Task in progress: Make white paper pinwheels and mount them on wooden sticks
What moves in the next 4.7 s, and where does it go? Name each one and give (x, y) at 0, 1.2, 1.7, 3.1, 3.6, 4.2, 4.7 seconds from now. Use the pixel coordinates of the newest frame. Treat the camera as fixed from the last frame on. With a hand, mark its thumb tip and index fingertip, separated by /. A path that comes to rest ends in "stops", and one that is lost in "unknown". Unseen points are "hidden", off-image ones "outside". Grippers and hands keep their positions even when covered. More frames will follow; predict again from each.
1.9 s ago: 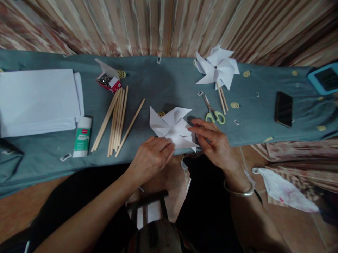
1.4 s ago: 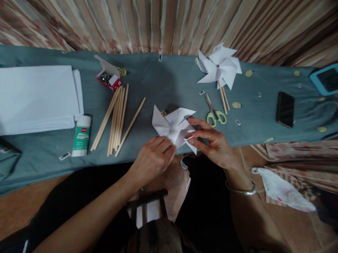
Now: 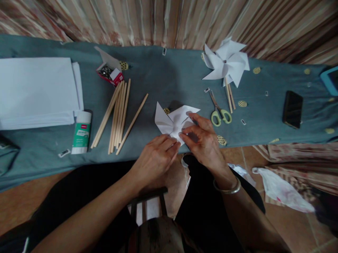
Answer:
right hand: (182, 134)/(179, 132) (182, 135)/(174, 131) (181, 136)/(175, 130) (183, 134)/(174, 126) (188, 133)/(176, 125) (187, 133)/(177, 127) (179, 136)/(172, 129)

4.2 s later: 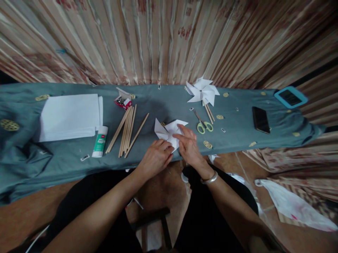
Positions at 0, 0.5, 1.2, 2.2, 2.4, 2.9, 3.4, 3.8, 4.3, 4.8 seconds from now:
white paper pinwheel: (170, 133) (169, 132) (169, 132) (171, 134) (171, 133) (170, 135) (170, 136) (171, 135) (178, 136) (168, 138)
left hand: (172, 153)/(173, 151) (172, 154)/(173, 152) (172, 153)/(173, 150) (171, 154)/(172, 150) (171, 154)/(173, 150) (172, 155)/(172, 148) (159, 144)/(162, 141) (160, 141)/(157, 136) (160, 142)/(162, 142) (172, 142)/(172, 140)
right hand: (180, 139)/(172, 135) (174, 141)/(168, 137) (176, 142)/(170, 137) (178, 135)/(177, 136) (177, 140)/(179, 141) (177, 142)/(178, 143) (177, 142)/(179, 142) (179, 138)/(182, 138) (190, 135)/(191, 136) (178, 145)/(180, 146)

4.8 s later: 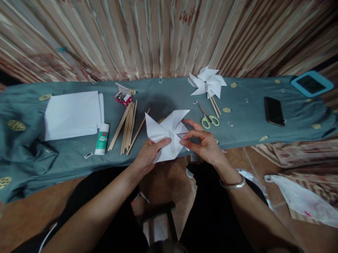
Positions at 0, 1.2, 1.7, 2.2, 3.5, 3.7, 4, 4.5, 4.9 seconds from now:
white paper pinwheel: (170, 134) (166, 133) (166, 131) (166, 131) (165, 129) (165, 129) (165, 129) (155, 123) (133, 116)
left hand: (174, 139)/(174, 137) (171, 137)/(167, 129) (172, 135)/(168, 126) (172, 134)/(167, 123) (171, 131)/(164, 120) (171, 132)/(164, 120) (170, 132)/(165, 121) (159, 125)/(153, 116) (137, 119)/(134, 116)
right hand: (180, 142)/(183, 142) (175, 140)/(177, 141) (174, 139)/(176, 141) (173, 139)/(175, 141) (173, 137)/(174, 140) (173, 137)/(174, 140) (173, 137)/(174, 140) (176, 137)/(174, 135) (180, 119)/(178, 118)

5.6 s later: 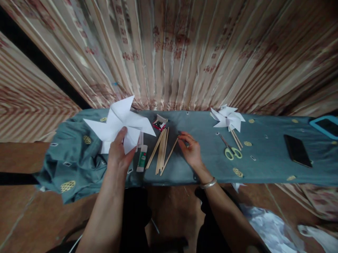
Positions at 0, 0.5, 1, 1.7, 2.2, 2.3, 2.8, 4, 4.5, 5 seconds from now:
white paper pinwheel: (123, 126) (116, 127) (117, 128) (120, 127) (121, 127) (121, 127) (122, 127) (177, 132) (183, 135) (185, 137)
left hand: (125, 129)/(123, 128) (120, 129)/(116, 127) (120, 130)/(117, 125) (124, 130)/(120, 125) (124, 129)/(119, 123) (124, 129)/(119, 124) (126, 129)/(121, 124) (180, 134)/(175, 132) (188, 137)/(182, 135) (190, 139)/(185, 135)
right hand: (179, 140)/(177, 139) (160, 124)/(160, 125) (160, 126)/(158, 126) (158, 125)/(157, 126) (158, 125)/(157, 126) (159, 125)/(157, 126) (161, 123)/(160, 123) (201, 149)/(198, 149) (198, 154)/(195, 154) (203, 155)/(198, 155)

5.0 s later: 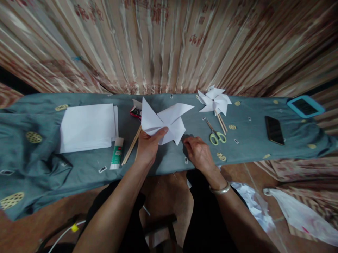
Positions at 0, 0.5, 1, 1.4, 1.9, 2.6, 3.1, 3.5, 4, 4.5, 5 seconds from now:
white paper pinwheel: (165, 126) (180, 130) (182, 132) (182, 132) (182, 132) (182, 133) (180, 133) stops
left hand: (169, 128)/(164, 123) (184, 134)/(180, 133) (186, 138)/(180, 139) (187, 138)/(181, 139) (186, 138)/(182, 137) (185, 139)/(182, 137) (185, 138)/(181, 135) (184, 139)/(179, 134) stops
right hand: (187, 143)/(182, 144) (188, 141)/(191, 137) (188, 140)/(191, 138) (188, 141)/(190, 138) (187, 141)/(190, 138) (188, 141)/(190, 139) (187, 140)/(187, 140) (186, 140)/(185, 140) (186, 141)/(186, 140) (187, 140)/(192, 132) (185, 140)/(194, 126)

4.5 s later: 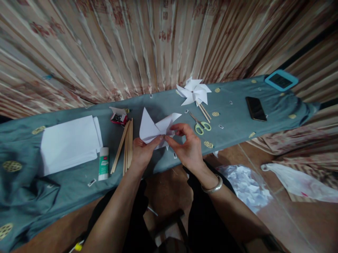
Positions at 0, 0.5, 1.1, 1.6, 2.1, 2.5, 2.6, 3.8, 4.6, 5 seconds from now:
white paper pinwheel: (160, 132) (159, 133) (160, 133) (160, 133) (161, 134) (161, 134) (161, 133) (162, 133) (158, 132) (144, 123)
small metal thumbtack: (163, 136) (162, 137) hidden hidden hidden hidden hidden hidden hidden (155, 158)
left hand: (163, 136)/(159, 134) (161, 136)/(159, 133) (162, 136)/(160, 135) (161, 136)/(158, 133) (163, 136)/(160, 134) (162, 136)/(160, 133) (162, 136)/(160, 134) (164, 135)/(159, 132) (160, 134)/(156, 132) (147, 125)/(143, 122)
right hand: (167, 137)/(170, 129) (165, 137)/(172, 123) (163, 136)/(180, 116) (163, 137)/(179, 117) (162, 137)/(176, 118) (163, 137)/(175, 117) (163, 137)/(176, 118) (163, 137)/(170, 126) (168, 134)/(175, 119) (168, 140)/(162, 136)

